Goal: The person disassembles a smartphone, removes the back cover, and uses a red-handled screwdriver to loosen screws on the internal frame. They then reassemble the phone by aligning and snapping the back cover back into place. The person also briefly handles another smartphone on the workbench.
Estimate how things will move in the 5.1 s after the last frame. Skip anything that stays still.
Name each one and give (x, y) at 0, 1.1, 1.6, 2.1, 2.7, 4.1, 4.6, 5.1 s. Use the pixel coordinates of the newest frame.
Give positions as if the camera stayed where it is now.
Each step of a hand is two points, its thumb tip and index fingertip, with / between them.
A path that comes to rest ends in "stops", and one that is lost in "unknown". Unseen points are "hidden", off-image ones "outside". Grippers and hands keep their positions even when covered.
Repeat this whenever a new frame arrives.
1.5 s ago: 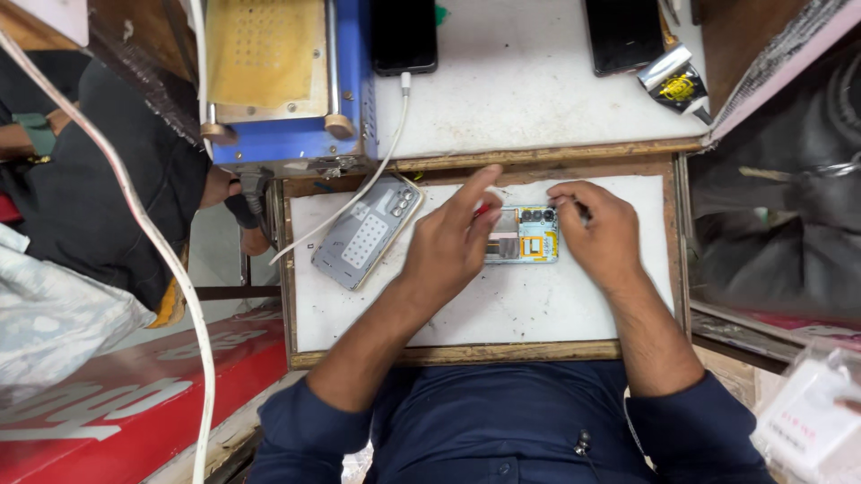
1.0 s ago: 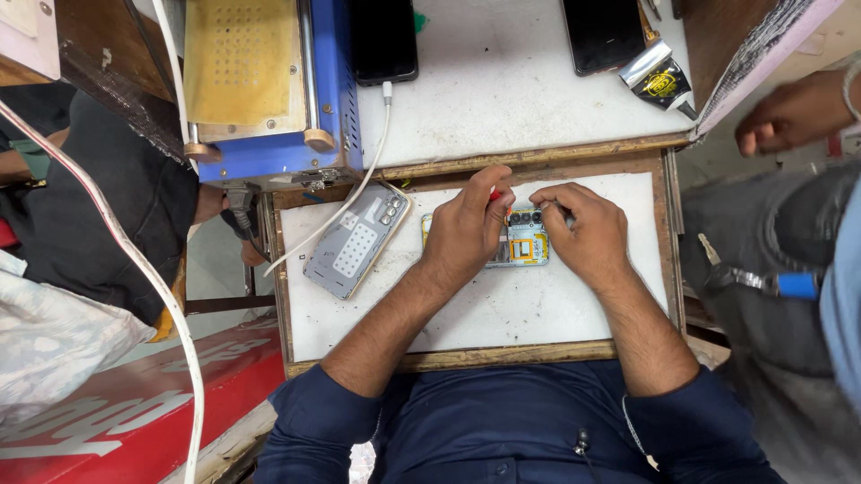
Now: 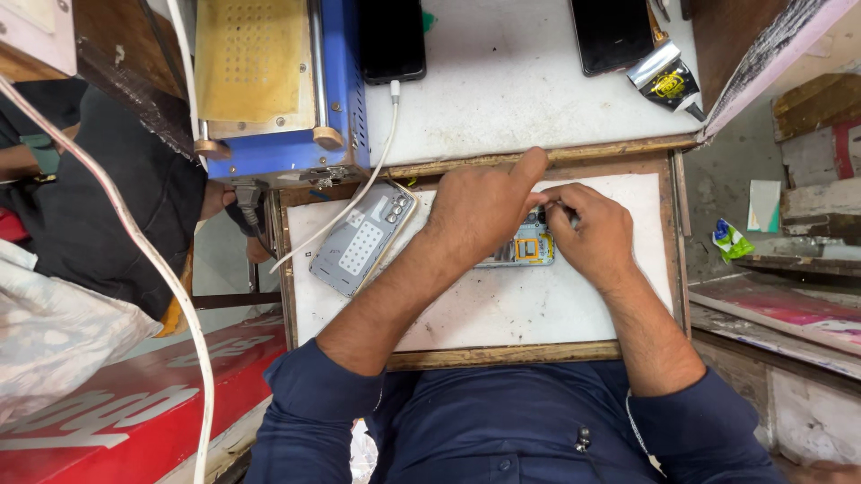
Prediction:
light-blue smartphone with its back cover off: (503, 245) (506, 246) (506, 246) (503, 244) (490, 235) (486, 239) (493, 237) (493, 237)
red-handled screwdriver: hidden hidden hidden (509, 191) (380, 238) (416, 211) (422, 201) (421, 198)
left hand: (543, 201)/(525, 180) (537, 199)/(539, 168) (542, 206)/(536, 176) (530, 195)/(512, 168) (391, 233)/(362, 212) (433, 214)/(414, 185) (444, 198)/(419, 180) (448, 194)/(416, 189)
right hand: (554, 208)/(546, 199) (535, 221)/(539, 203) (537, 218)/(538, 202) (537, 217)/(534, 199) (521, 217)/(530, 215) (520, 232)/(520, 231) (493, 299)/(488, 311) (477, 282)/(460, 285)

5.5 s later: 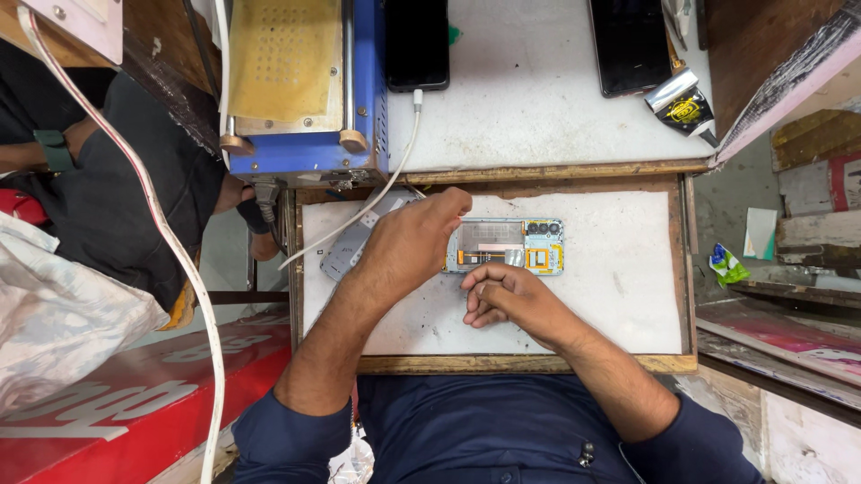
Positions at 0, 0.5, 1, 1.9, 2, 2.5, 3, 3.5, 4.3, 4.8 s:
red-handled screwdriver: (455, 219) (447, 209) (392, 219) (346, 273) (372, 261) (431, 264) (401, 246) (426, 231) (443, 221) (441, 214)
left hand: (461, 220)/(458, 200) (460, 217)/(451, 191) (397, 212)/(371, 183) (360, 272)/(326, 238) (383, 261)/(353, 225) (444, 269)/(421, 230) (417, 250)/(386, 221) (440, 234)/(420, 203) (459, 229)/(454, 196) (460, 227)/(450, 187)
right hand: (479, 286)/(465, 290) (478, 288)/(463, 288) (479, 281)/(464, 281) (523, 273)/(511, 217) (539, 283)/(529, 221) (507, 286)/(503, 259) (538, 277)/(540, 284) (641, 232)/(651, 225) (515, 288)/(513, 230) (505, 292)/(511, 234)

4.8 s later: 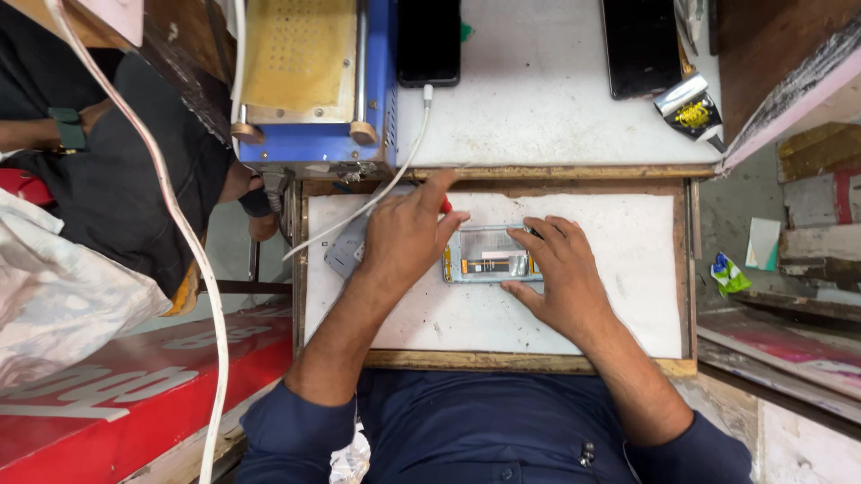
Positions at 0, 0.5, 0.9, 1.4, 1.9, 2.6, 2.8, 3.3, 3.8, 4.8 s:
light-blue smartphone with its back cover off: (503, 253) (504, 252) (505, 253) (506, 254) (503, 254) (411, 287) (413, 289) (410, 255) (409, 247) (554, 252)
red-handled screwdriver: (445, 206) (382, 229) (433, 263) (438, 253) (386, 256) (318, 290) stops
left hand: (463, 221)/(455, 181) (398, 232)/(371, 187) (460, 292)/(430, 226) (464, 292)/(438, 223) (399, 273)/(382, 225) (381, 287)/(342, 243) (386, 276)/(353, 236) (381, 254)/(357, 218) (413, 252)/(383, 206) (343, 173)/(328, 175)
right hand: (505, 286)/(513, 229) (463, 257)/(462, 225) (462, 253)/(464, 232) (458, 251)/(468, 230) (484, 265)/(484, 225) (430, 294)/(415, 253) (425, 255)/(388, 266) (442, 296)/(428, 256) (461, 309)/(439, 268) (581, 219)/(581, 208)

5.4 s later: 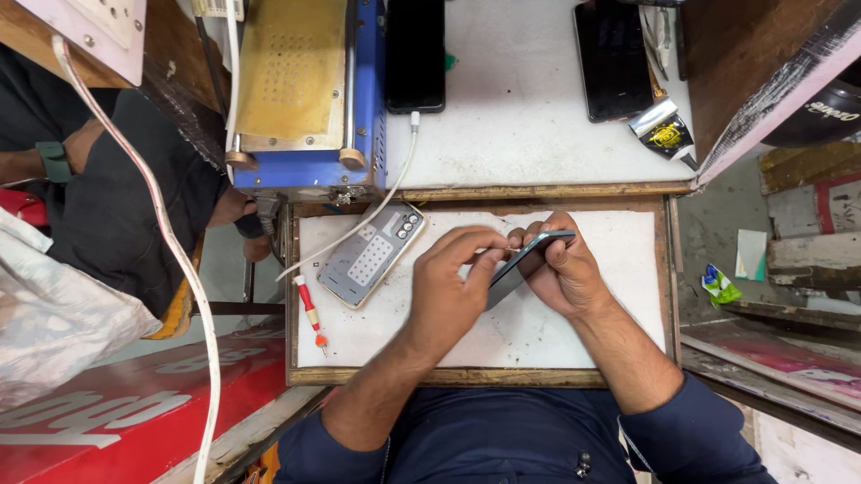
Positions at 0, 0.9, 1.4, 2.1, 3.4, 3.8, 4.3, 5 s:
light-blue smartphone with its back cover off: (522, 266) (540, 254) (514, 277) (515, 273) (513, 286) stops
left hand: (495, 252)/(501, 237) (513, 256)/(524, 237) (514, 258)/(523, 242) (519, 247)/(530, 236) (452, 247)/(452, 241) (471, 256)/(470, 258) (466, 251)/(467, 253) (453, 252)/(461, 241)
right hand: (558, 245)/(546, 233) (557, 245)/(547, 233) (554, 250)/(547, 241) (556, 242)/(544, 233) (501, 238)/(505, 216) (499, 245)/(504, 224) (501, 239)/(505, 226) (509, 232)/(505, 225)

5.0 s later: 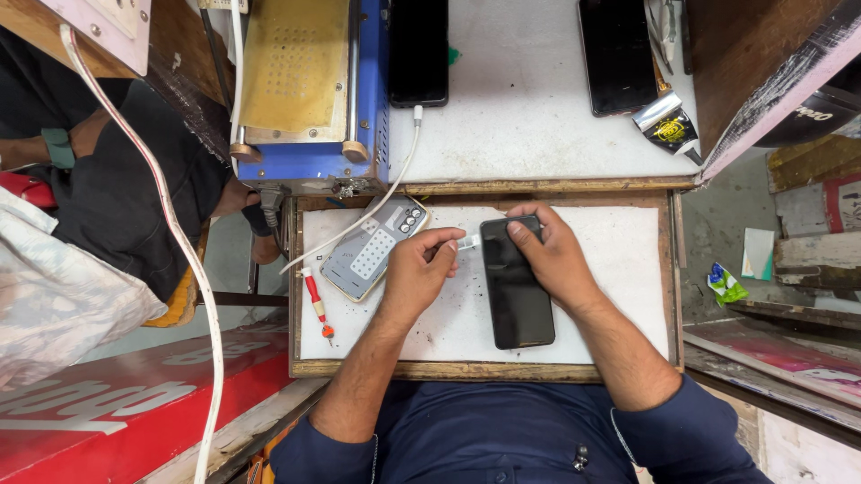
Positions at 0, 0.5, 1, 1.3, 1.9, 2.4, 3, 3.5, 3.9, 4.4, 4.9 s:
light-blue smartphone with its back cover off: (517, 282) (502, 259) (463, 270) (473, 228) (466, 224) (469, 224) (464, 224) (467, 227) (510, 244) (500, 263) (508, 260)
left hand: (455, 246)/(463, 235) (362, 250)/(358, 234) (442, 287)/(474, 230) (474, 242)/(469, 188) (485, 241)/(450, 190) (486, 239)/(452, 191) (484, 236)/(445, 192) (482, 238)/(453, 193) (478, 248)/(463, 206) (338, 180)/(333, 175) (469, 263)/(471, 251)
right hand: (510, 227)/(507, 219) (529, 228)/(517, 210) (487, 321)/(501, 307) (490, 303)/(487, 269) (496, 287)/(491, 251) (498, 287)/(499, 247) (497, 279)/(498, 245) (497, 292)/(494, 249) (519, 258)/(523, 241) (532, 258)/(511, 250) (514, 250)/(507, 243)

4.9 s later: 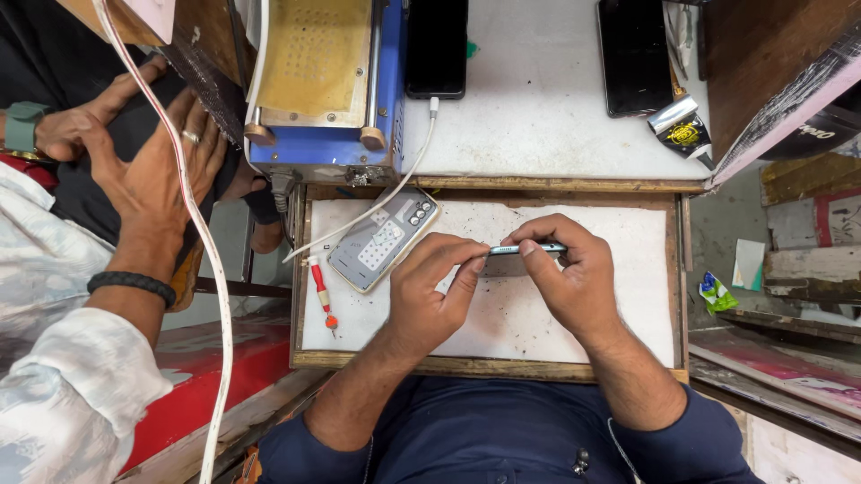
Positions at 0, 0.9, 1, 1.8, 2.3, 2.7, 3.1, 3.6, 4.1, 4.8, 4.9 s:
light-blue smartphone with its back cover off: (519, 257) (522, 255) (524, 253) (522, 253) (517, 255) (523, 258) (523, 265) (535, 271) (525, 271) (515, 268) (512, 271)
left hand: (481, 257)/(485, 246) (490, 246)/(495, 230) (490, 243)/(497, 226) (492, 249)/(487, 237) (479, 254)/(490, 237) (486, 261)/(496, 236) (483, 266)/(506, 249) (513, 273)/(519, 257) (486, 260)/(493, 247) (457, 264)/(479, 245) (455, 268)/(478, 249)
right hand: (525, 246)/(518, 240) (531, 241)/(518, 238) (532, 240)/(519, 236) (533, 242)/(519, 236) (528, 246)/(515, 241) (542, 254)/(524, 243) (554, 267)/(529, 245) (584, 283)/(540, 245) (590, 289)/(535, 241) (503, 281)/(511, 239) (497, 282)/(513, 243)

